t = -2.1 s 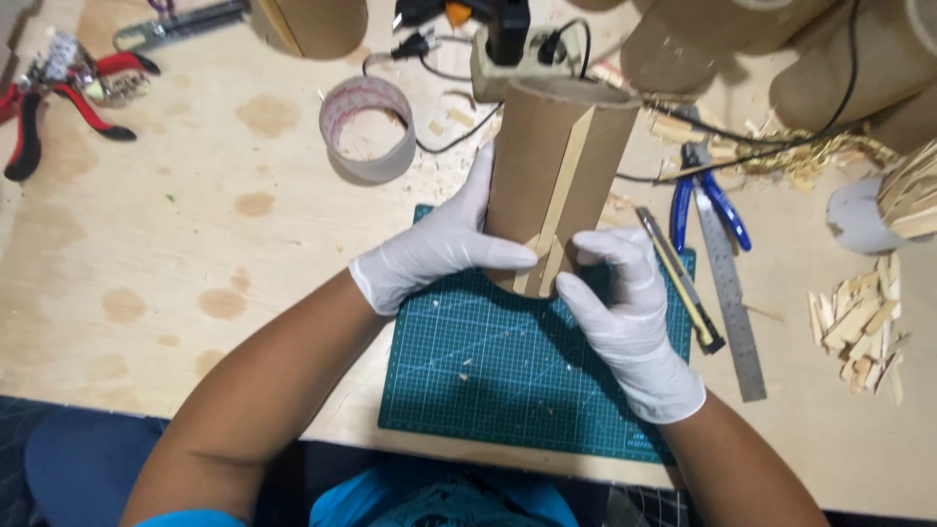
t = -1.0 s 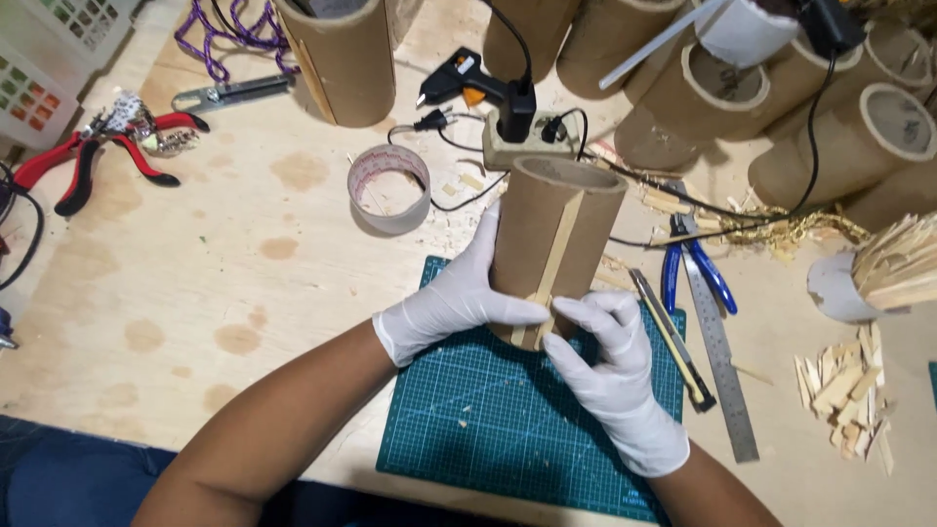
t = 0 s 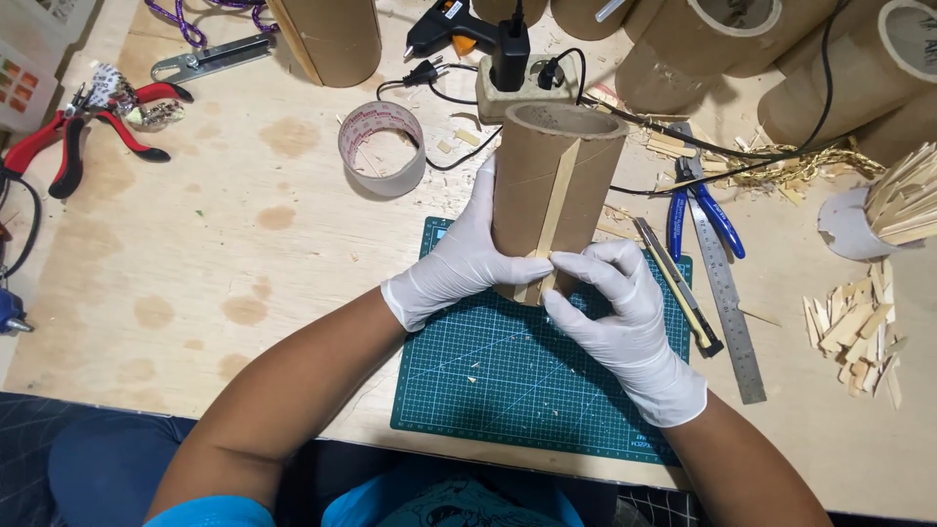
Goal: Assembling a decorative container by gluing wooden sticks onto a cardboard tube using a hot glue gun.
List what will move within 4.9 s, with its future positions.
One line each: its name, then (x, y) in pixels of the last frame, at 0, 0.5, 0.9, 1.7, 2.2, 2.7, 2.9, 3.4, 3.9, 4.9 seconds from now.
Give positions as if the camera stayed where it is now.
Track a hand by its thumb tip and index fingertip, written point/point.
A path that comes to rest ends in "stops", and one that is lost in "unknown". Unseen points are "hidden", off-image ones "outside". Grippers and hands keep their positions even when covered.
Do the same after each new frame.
cardboard tube decorated with wooden sticks: (553, 201) (551, 201) (554, 199) (550, 201) (551, 213) (543, 212) (544, 212) (553, 220) stops
black hot glue gun with long glue stick: outside outside outside outside outside outside outside (815, 135) (678, 271) (663, 253)
left hand: (556, 271)/(519, 141) (543, 269)/(517, 136) (543, 263)/(515, 134) (546, 274)/(516, 144) (545, 278)/(517, 144) (533, 258)/(520, 147) (533, 257)/(519, 146) (541, 264)/(531, 161) (546, 269)/(531, 159) (556, 266)/(534, 157)
right hand: (543, 290)/(561, 255) (542, 300)/(563, 248) (543, 296)/(561, 250) (541, 296)/(559, 250) (647, 198)/(647, 181) outside outside (756, 234)/(745, 190) (630, 302)/(629, 268) (603, 285)/(607, 245)

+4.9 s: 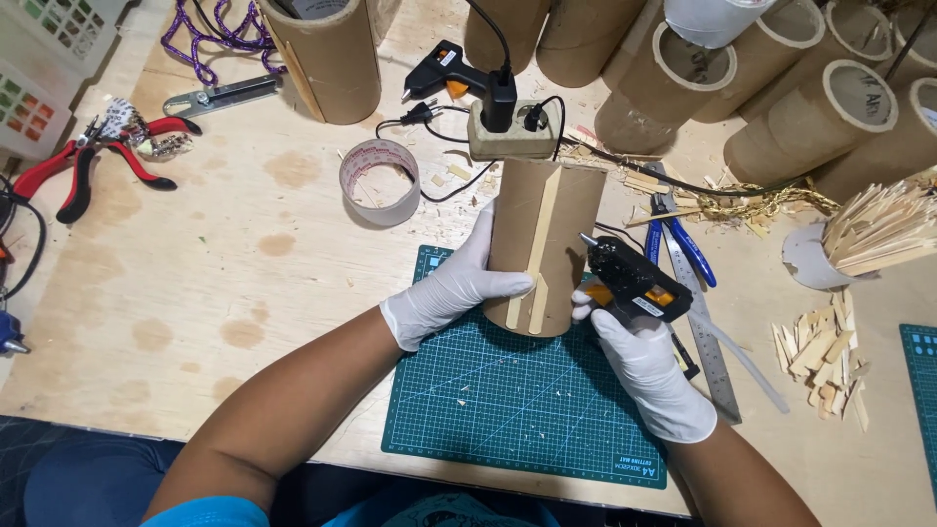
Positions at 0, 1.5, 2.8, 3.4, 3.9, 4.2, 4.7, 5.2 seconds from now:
cardboard tube decorated with wooden sticks: (543, 246) (535, 225) (524, 217) stops
black hot glue gun with long glue stick: (638, 280) (708, 241) hidden (696, 299) (675, 311) (669, 309) (667, 301) (665, 290)
wooden stick with pointed tip: hidden hidden hidden (580, 331) (575, 336) (573, 343) (576, 354) (577, 332)
left hand: (542, 291)/(522, 190) (540, 201)/(508, 183) (536, 343)/(567, 315) (549, 362)/(554, 389) (549, 372)/(560, 401) (551, 381)/(563, 410) (555, 385)/(584, 405) (553, 373)/(568, 391)
right hand: (586, 309)/(590, 271) (649, 261)/(657, 234) (731, 318)/(737, 315) (624, 321)/(623, 282) (589, 321)/(581, 304) (584, 327)/(579, 312) (585, 335)/(599, 297) (590, 322)/(586, 303)

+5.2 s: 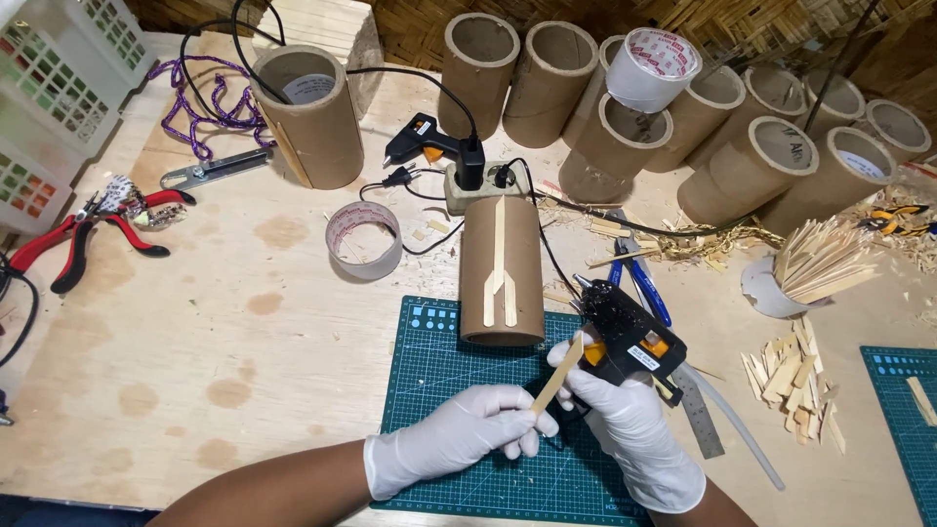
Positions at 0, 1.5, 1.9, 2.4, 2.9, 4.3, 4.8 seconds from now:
black hot glue gun with long glue stick: (630, 331) (599, 380) stops
wooden stick with pointed tip: (558, 375) (511, 323) (512, 324) (514, 325) (515, 323) (516, 328) (519, 330)
left hand: (539, 417)/(554, 433) (509, 379)/(519, 409) stops
right hand: (568, 365)/(564, 346) (576, 413)/(572, 413) (571, 415)/(573, 408) (573, 413)/(573, 397) (572, 414)/(575, 417) (573, 416)/(584, 418) (573, 411)/(582, 415)

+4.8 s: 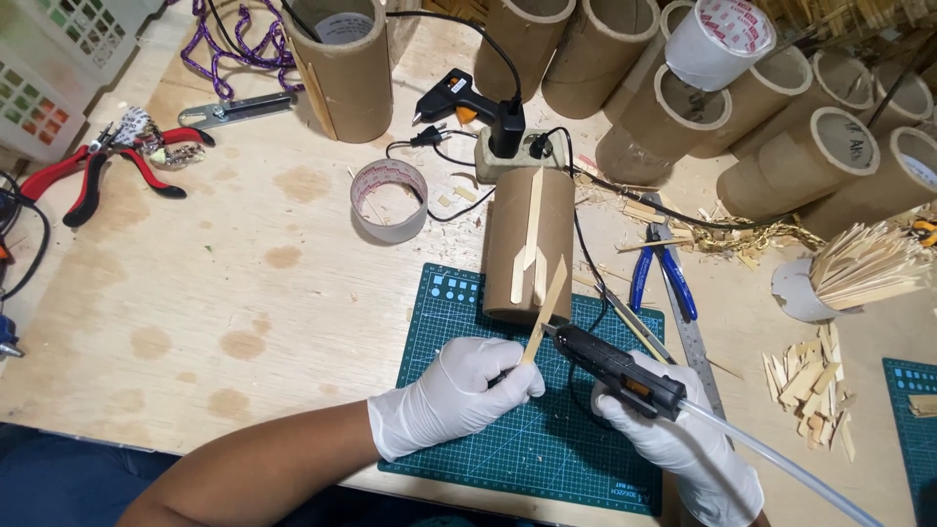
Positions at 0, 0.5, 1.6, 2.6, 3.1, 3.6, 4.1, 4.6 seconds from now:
black hot glue gun with long glue stick: (621, 372) (625, 370) (630, 369) (771, 0) (784, 4) (804, 10) (842, 22) (842, 22)
wooden stick with pointed tip: (546, 312) (547, 312) (549, 313) (502, 279) (559, 302) (576, 388) (590, 247) (582, 244)
left hand: (532, 367)/(534, 396) (533, 368)/(535, 396) (536, 371)/(536, 391) (503, 333)/(511, 366) (531, 375)/(535, 410) (548, 427)/(563, 459) (492, 231)/(473, 196) (559, 229)/(530, 206)
right hand: (591, 398)/(598, 403) (591, 397)/(599, 395) (593, 389)/(606, 390) (743, 41)/(779, 20) (675, 178)/(645, 149) (611, 326)/(623, 314) (624, 192)/(631, 180) (605, 184)/(610, 174)

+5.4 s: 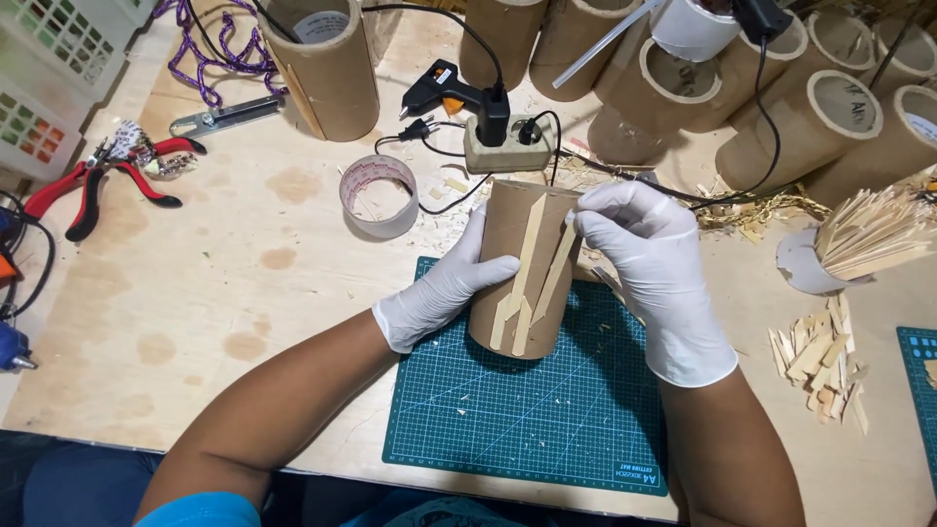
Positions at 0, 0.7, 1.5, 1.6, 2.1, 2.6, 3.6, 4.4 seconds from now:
left hand: (531, 265)/(512, 188) (533, 278)/(516, 197) (533, 280)/(517, 198) (533, 281)/(517, 199) (534, 283)/(516, 198) (536, 283)/(514, 197) (532, 289)/(505, 190) (547, 306)/(490, 169)

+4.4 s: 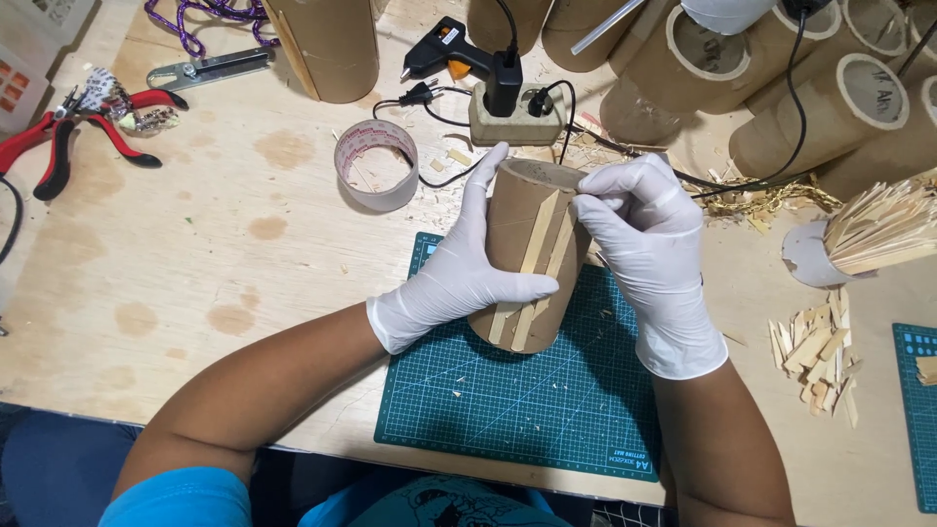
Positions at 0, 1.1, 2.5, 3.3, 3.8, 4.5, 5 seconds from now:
wooden stick with pointed tip: (556, 256) (555, 251) (549, 262) (543, 251) (547, 261) (546, 258) (550, 232)
left hand: (557, 290)/(502, 140) (556, 286)/(501, 142) (537, 298)/(499, 154) (539, 312)/(487, 167) (533, 314)/(485, 173) (534, 304)/(482, 178) (541, 279)/(489, 166)
right hand: (572, 194)/(587, 185) (559, 211)/(559, 178) (559, 215)/(564, 192) (523, 251)/(553, 193) (538, 248)/(558, 200) (545, 247)/(561, 204) (548, 214)/(557, 177)

